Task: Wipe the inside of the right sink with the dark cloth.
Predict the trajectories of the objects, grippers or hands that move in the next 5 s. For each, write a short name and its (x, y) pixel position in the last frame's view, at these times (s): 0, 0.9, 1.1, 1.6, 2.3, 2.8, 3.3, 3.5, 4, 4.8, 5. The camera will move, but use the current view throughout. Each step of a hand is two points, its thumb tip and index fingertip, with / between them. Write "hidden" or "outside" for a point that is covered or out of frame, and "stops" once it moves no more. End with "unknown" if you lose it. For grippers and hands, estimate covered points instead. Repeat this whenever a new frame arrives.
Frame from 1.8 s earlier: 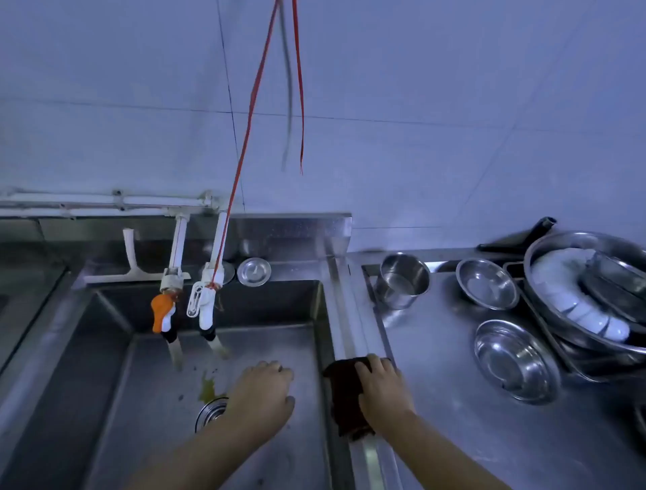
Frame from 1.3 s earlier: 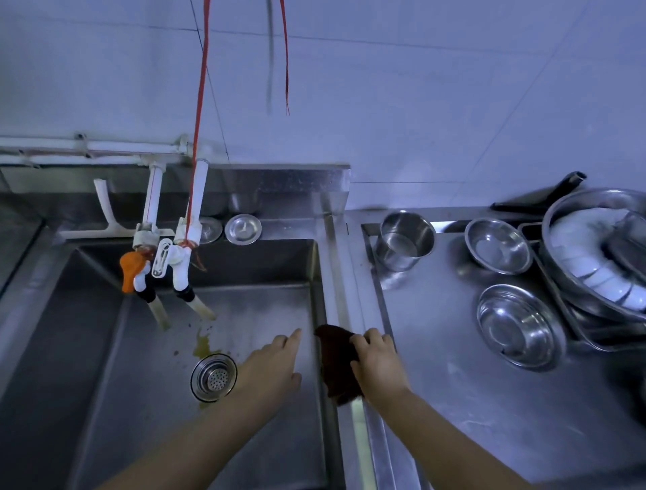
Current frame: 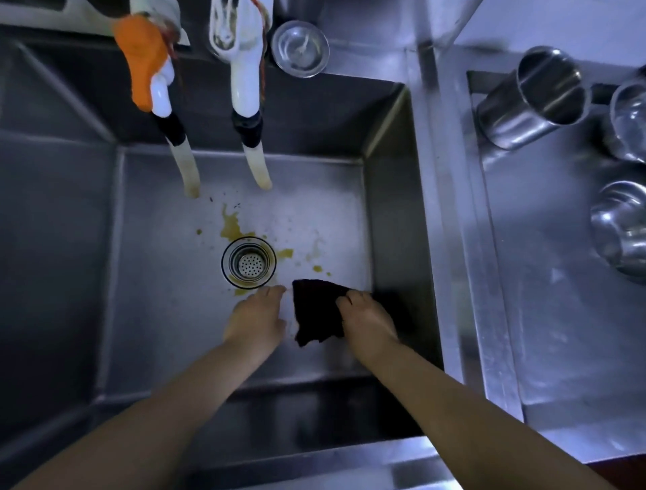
dark brown cloth: (321, 310) (328, 213) (329, 244) (323, 304) (327, 196) (305, 272) (310, 226) (297, 197) (306, 270) (226, 304) (181, 291)
left hand: (278, 313)/(283, 281) (211, 305)/(208, 265) (209, 303)/(207, 267) (207, 295)/(209, 265) (208, 301)/(208, 266) (207, 303)/(209, 266) (206, 301)/(207, 264) (206, 302)/(207, 265) (205, 310)/(206, 267) (23, 317)/(26, 306) (8, 325)/(25, 323)
right hand: (354, 328)/(344, 305) (311, 221)/(324, 195) (309, 260)/(323, 231) (304, 291)/(341, 273) (300, 196)/(325, 170) (283, 289)/(296, 253) (280, 226)/(310, 200) (270, 203)/(289, 171) (287, 293)/(286, 252) (199, 330)/(213, 285) (156, 321)/(163, 274)

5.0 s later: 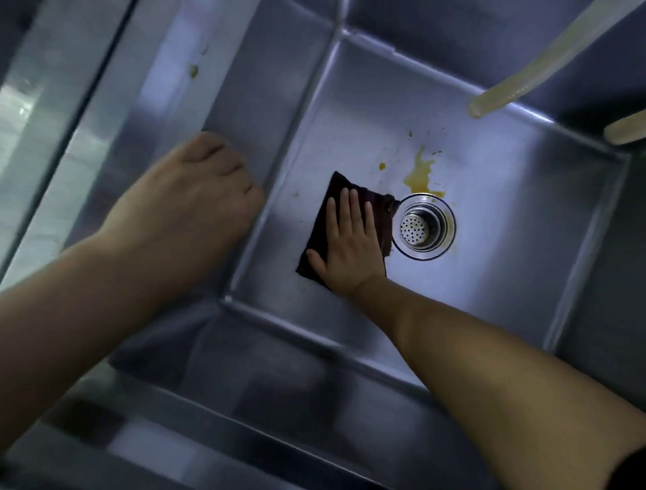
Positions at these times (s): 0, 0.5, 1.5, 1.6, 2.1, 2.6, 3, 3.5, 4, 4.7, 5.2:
dark brown cloth: (346, 230) (289, 266) (323, 302) (296, 288) (339, 257) (482, 330) (395, 297) (476, 324) (432, 353) (518, 289) (489, 230)
left hand: (230, 194)/(236, 199) (233, 187)/(233, 196) (225, 193)/(239, 201) (228, 188)/(241, 199) (246, 207)/(241, 214) (327, 271)/(341, 234) (308, 290)/(333, 217) (312, 293)/(337, 219) (310, 298)/(333, 225) (315, 293)/(333, 220) (315, 294)/(335, 218)
right hand: (310, 250)/(334, 202) (265, 301)/(254, 254) (315, 334)/(291, 302) (288, 321)/(264, 289) (310, 278)/(315, 229) (446, 339)/(464, 296) (357, 309)/(385, 266) (440, 315)/(483, 297) (437, 320)/(475, 356) (496, 257)/(548, 272) (452, 229)/(484, 200)

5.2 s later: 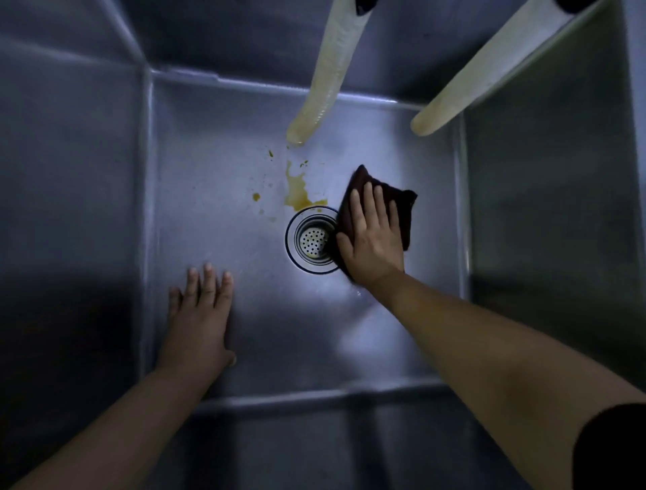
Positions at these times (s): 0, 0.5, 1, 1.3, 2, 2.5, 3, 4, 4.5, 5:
dark brown cloth: (373, 220) (354, 188) (231, 166) (259, 141) (326, 122) (177, 114) (215, 175) (188, 135) (348, 166) (352, 308)
left hand: (237, 354)/(224, 269) (232, 347)/(221, 264) (230, 342)/(219, 261) (232, 345)/(222, 261) (224, 325)/(211, 256) (227, 322)/(213, 256) (234, 343)/(220, 260) (238, 337)/(218, 253) (246, 349)/(226, 256) (213, 300)/(198, 251)
right hand: (343, 232)/(359, 193) (321, 202)/(340, 161) (194, 186)/(210, 138) (230, 157)/(236, 110) (295, 98)/(347, 91) (143, 132)/(152, 82) (202, 213)/(176, 162) (156, 158)/(164, 107) (323, 184)/(329, 142) (323, 339)/(319, 287)

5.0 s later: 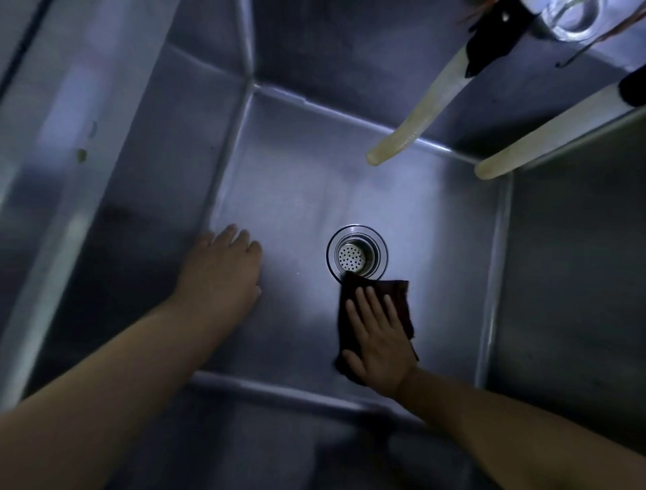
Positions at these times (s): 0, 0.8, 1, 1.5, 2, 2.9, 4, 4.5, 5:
dark brown cloth: (376, 325) (402, 212) (417, 270) (294, 262) (292, 155) (362, 343) (343, 152) (460, 193) (408, 276)
left hand: (262, 281)/(259, 236) (233, 304)/(234, 270) (227, 277)/(234, 252) (208, 252)/(226, 231) (160, 214)/(184, 211) (206, 252)/(204, 247) (306, 277)/(316, 234) (304, 279)/(314, 236) (303, 284)/(315, 236)
right hand: (343, 347)/(349, 298) (371, 223)/(389, 188) (387, 279)/(406, 246) (267, 285)/(268, 236) (259, 178)/(270, 131) (347, 385)/(329, 333) (314, 168)/(323, 127) (432, 193)/(453, 164) (376, 281)/(401, 248)

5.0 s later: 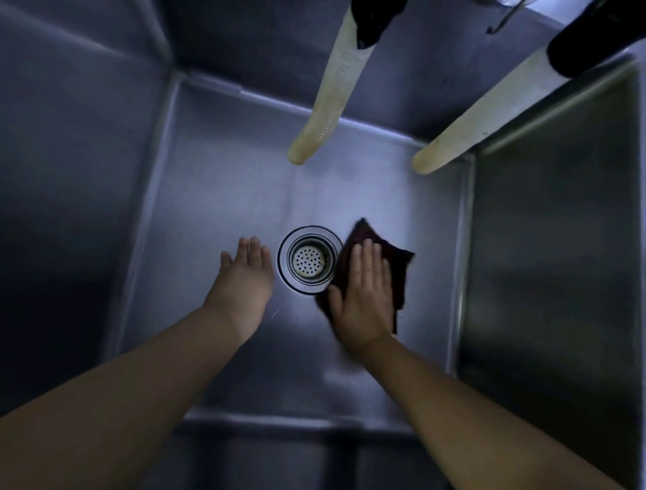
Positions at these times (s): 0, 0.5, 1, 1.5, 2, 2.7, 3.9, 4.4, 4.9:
dark brown cloth: (367, 278) (322, 272) (328, 274) (332, 271) (330, 274) (336, 273) (349, 297) (392, 215) (339, 159)
left hand: (251, 296)/(261, 242) (253, 295)/(262, 240) (269, 294)/(300, 248) (259, 298)/(299, 247) (255, 295)/(299, 243) (257, 294)/(301, 245) (263, 293)/(303, 246) (260, 292)/(303, 244) (262, 290)/(306, 241)
right hand: (332, 286)/(359, 248) (287, 271)/(300, 266) (293, 278)/(306, 275) (292, 281)/(310, 262) (295, 273)/(299, 264) (301, 287)/(308, 261) (315, 309)/(321, 273) (356, 221)/(374, 186) (304, 171)/(307, 130)

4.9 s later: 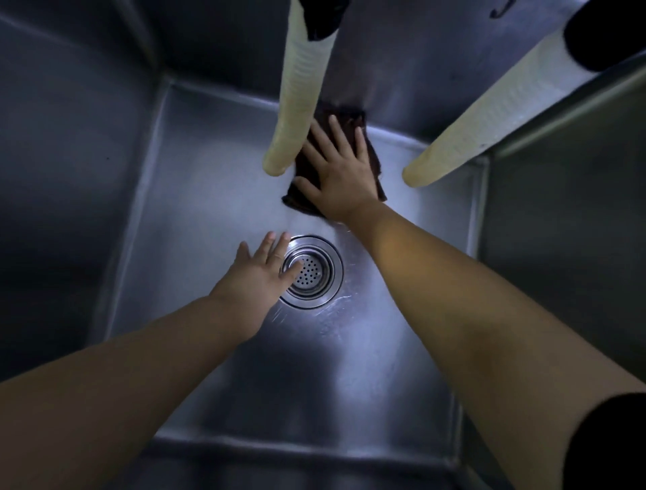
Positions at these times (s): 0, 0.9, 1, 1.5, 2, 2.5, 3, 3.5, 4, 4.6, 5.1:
dark brown cloth: (336, 165) (421, 341) (402, 356) (201, 331) (295, 387) (435, 333) (397, 414) (427, 265) (319, 159) (183, 196) (291, 378)
left hand: (252, 304)/(299, 253) (223, 335)/(245, 270) (180, 351)/(199, 282) (28, 397)/(49, 349) (59, 411)/(76, 361) (169, 406)/(190, 352) (156, 442)/(180, 374) (182, 343)/(196, 298) (154, 299)/(149, 262) (128, 278)/(128, 244) (10, 423)/(23, 384)
right hand: (298, 178)/(301, 134) (382, 348)/(404, 303) (362, 365)/(385, 318) (158, 369)/(165, 306) (280, 435)/(254, 389) (395, 336)/(429, 298) (359, 381)/(423, 390) (383, 255)/(431, 234) (276, 164)/(314, 125) (144, 234)/(139, 186) (303, 424)/(265, 401)

